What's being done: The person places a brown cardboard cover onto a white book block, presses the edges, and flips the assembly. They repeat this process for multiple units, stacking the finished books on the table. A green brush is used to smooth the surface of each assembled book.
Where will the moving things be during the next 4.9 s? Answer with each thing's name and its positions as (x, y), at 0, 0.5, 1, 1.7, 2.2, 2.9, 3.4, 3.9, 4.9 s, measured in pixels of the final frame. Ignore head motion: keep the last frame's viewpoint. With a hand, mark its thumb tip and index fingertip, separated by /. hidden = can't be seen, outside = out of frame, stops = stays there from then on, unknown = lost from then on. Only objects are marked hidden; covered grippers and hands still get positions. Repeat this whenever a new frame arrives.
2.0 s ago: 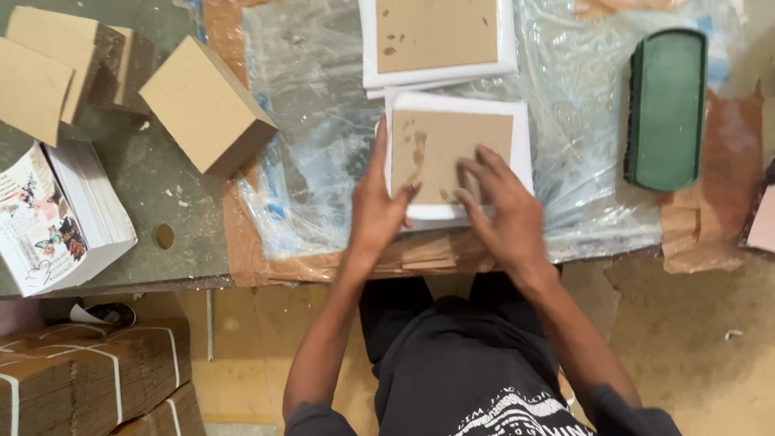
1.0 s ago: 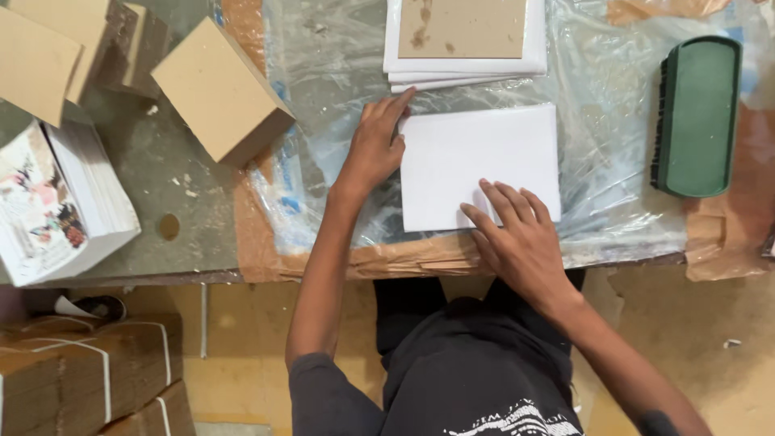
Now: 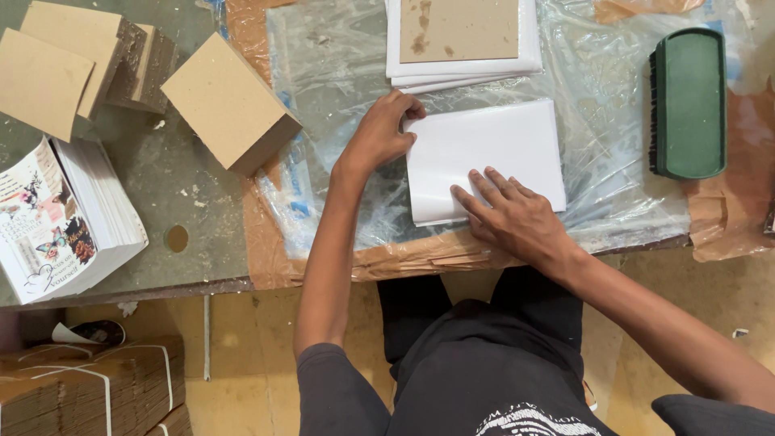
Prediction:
green brush: (689, 104) (689, 104) (689, 104) (642, 73) (618, 117) (582, 138) (507, 115) (685, 101) (685, 101)
brown cardboard cover: (224, 101) (224, 101) (224, 101) (224, 101) (224, 101) (224, 101) (224, 101) (233, 73) (488, 164)
left hand: (407, 137)/(416, 116) (409, 196)/(391, 164) (426, 204)/(410, 164) (417, 204)/(414, 146) (420, 204)/(415, 147) (573, 234)/(596, 200) (447, 246)/(429, 210) (280, 93)/(246, 114) (448, 230)/(465, 193)
right hand: (475, 217)/(459, 188) (582, 186)/(591, 155) (616, 158)/(657, 115) (611, 77)/(670, 52) (577, 138)/(630, 82) (550, 156)/(597, 110) (491, 153)/(513, 112) (555, 209)/(562, 177) (555, 191)/(547, 161)

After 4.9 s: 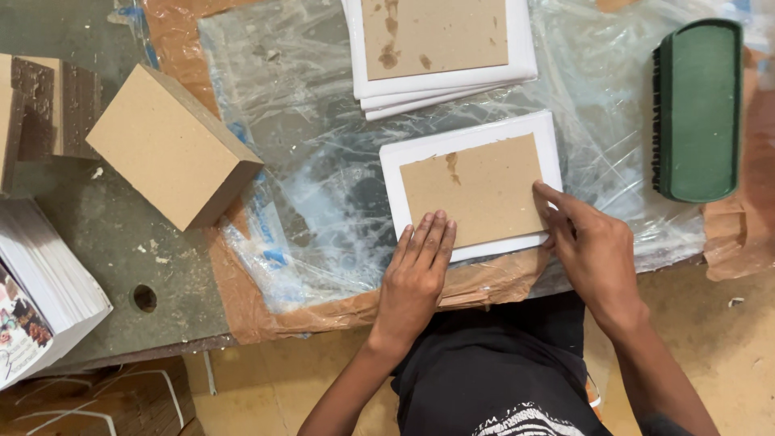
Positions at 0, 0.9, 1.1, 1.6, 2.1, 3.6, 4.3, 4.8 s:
brown cardboard cover: (473, 194) (476, 193) (475, 193) (475, 186) (482, 184) (468, 184) (468, 177) (472, 182)
left hand: (433, 260)/(449, 222) (424, 179)/(381, 143) (422, 181)/(380, 147) (422, 177)/(383, 155) (427, 176)/(388, 158) (401, 239)/(398, 235) (440, 197)/(408, 140) (436, 221)/(394, 166)
right hand: (551, 216)/(541, 181) (490, 217)/(491, 183) (488, 222)/(486, 188) (486, 216)/(487, 184) (493, 215)/(495, 183) (479, 215)/(482, 186) (486, 214)/(492, 179) (485, 210)/(491, 177)

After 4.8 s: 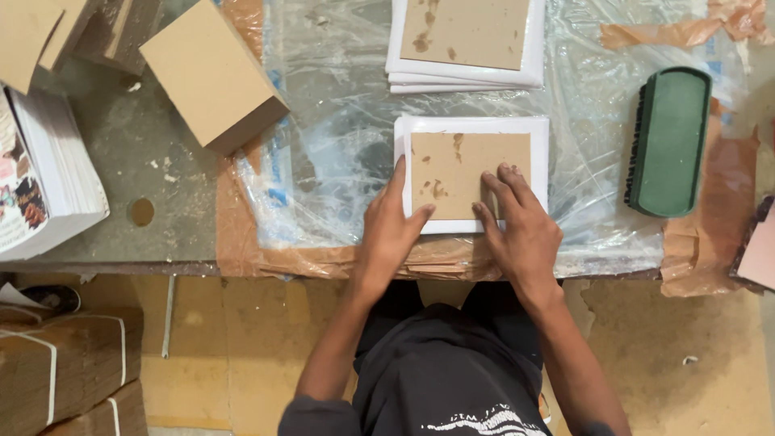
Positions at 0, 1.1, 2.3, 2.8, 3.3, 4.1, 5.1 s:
green brush: (668, 142) (668, 142) (668, 142) (683, 134) outside (649, 117) (641, 156)
brown cardboard cover: (471, 176) (446, 160) (472, 24) stops
white paper sheets: (472, 173) (451, 162) (446, 96) stops
left hand: (434, 207)/(406, 151) (402, 199)/(375, 146) (400, 90)/(373, 23) (408, 206)/(410, 142) (407, 216)/(404, 154) (408, 202)/(411, 139) (403, 215)/(404, 155)
right hand: (478, 202)/(488, 173) (638, 260)/(631, 247) (615, 277)/(616, 258) (641, 155)/(700, 124) outside (622, 147)/(670, 80) (637, 172)/(654, 137)

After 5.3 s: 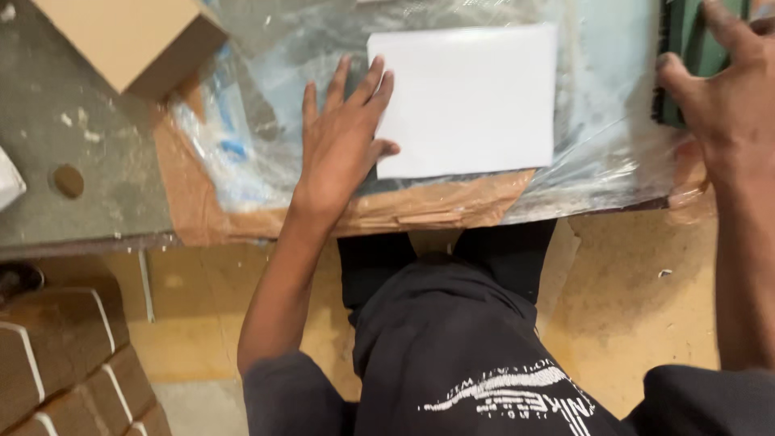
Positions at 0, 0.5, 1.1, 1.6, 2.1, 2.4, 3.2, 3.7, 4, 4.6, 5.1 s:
green brush: (702, 48) (604, 66) (656, 77) (327, 103) (679, 50) stops
brown cardboard cover: (115, 30) (115, 30) (115, 30) (115, 30) (86, 18) outside (472, 84) (471, 80) (470, 76) (469, 65) (466, 71)
left hand: (394, 152)/(389, 74) (404, 156)/(372, 47) (527, 188)/(561, 140) (543, 234)/(545, 195) (204, 46)/(151, 71) (204, 32)/(153, 49) (424, 176)/(438, 134) (419, 178)/(441, 139) (417, 177)/(439, 137) (407, 93)/(367, 53) (404, 95)/(365, 68)
right hand: (683, 68)/(713, 27) (566, 76)/(630, 17) (615, 76)/(663, 30) (328, 140)/(332, 41) (618, 102)/(653, 57) (581, 160)/(592, 126) (550, 155)/(548, 122) (539, 156)/(537, 121) (539, 149)/(541, 119) (472, 151)/(470, 114) (468, 155)/(466, 118)

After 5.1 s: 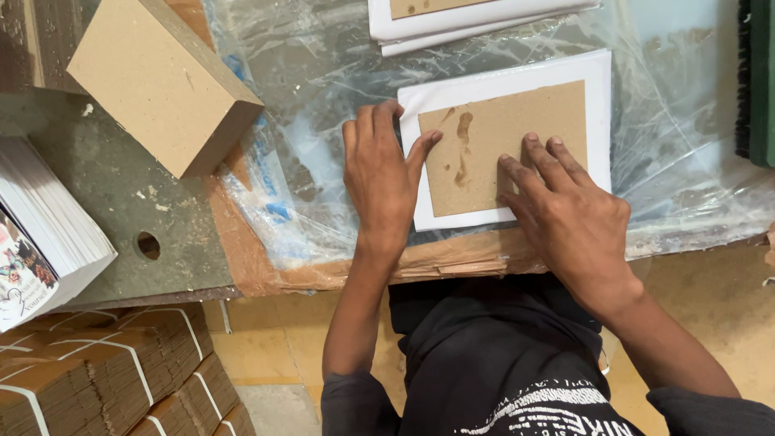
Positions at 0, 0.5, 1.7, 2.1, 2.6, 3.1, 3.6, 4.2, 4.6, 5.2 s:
brown cardboard cover: (504, 149) (502, 153) (506, 153) (512, 158) (507, 161) (519, 154) (523, 143) (520, 149) (535, 161) (553, 187)
white paper sheets: (506, 143) (506, 144) (508, 143) (511, 146) (504, 150) (518, 145) (523, 138) (521, 146) (538, 157) (556, 185)
left hand: (439, 136)/(397, 110) (433, 140)/(396, 113) (426, 122)/(409, 121) (449, 174)/(411, 108) (457, 187)/(434, 118) (460, 176)/(410, 103) (455, 176)/(425, 112) (454, 186)/(429, 87) (462, 208)/(419, 68) (480, 233)/(401, 94)
right hand: (508, 199)/(507, 161) (505, 200)/(505, 164) (507, 193)/(511, 160) (509, 196)/(523, 153) (507, 202)/(524, 159) (512, 195)/(533, 148) (507, 259)/(495, 224) (585, 164)/(605, 71) (606, 179)/(643, 50) (632, 199)/(671, 71)

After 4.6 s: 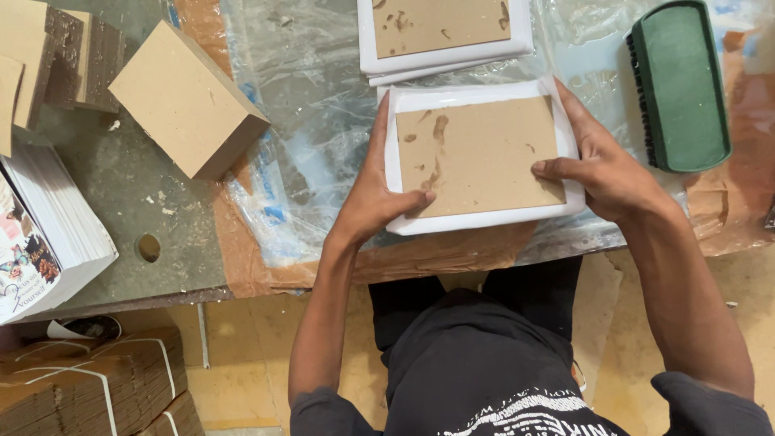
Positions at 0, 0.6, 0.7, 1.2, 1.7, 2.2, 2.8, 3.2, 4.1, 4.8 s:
green brush: (681, 86) (681, 86) (681, 86) (681, 86) (681, 86) (681, 86) (681, 86) (681, 86) (693, 60) (619, 117)
brown cardboard cover: (480, 157) (493, 172) (498, 160) outside outside stops
white paper sheets: (483, 157) (496, 172) (501, 157) outside (442, 40) stops
white paper sheets: hidden (437, 98) (437, 98) (437, 98) (458, 144) (468, 156) (467, 151) stops
left hand: (428, 200)/(389, 93) (443, 216)/(376, 110) (436, 205)/(365, 118) (403, 24)/outside (382, 163)/(348, 119) (402, 206)/(374, 162) (419, 203)/(400, 169) (427, 203)/(406, 153) (426, 203)/(395, 125) (544, 215)/(553, 172)
right hand: (538, 173)/(549, 84) (556, 182)/(567, 92) (561, 176)/(572, 89) outside (545, 167)/(573, 117) (555, 190)/(597, 141) (530, 214)/(553, 168) (507, 201)/(514, 160) (650, 111)/(711, 36) (572, 156)/(626, 83)

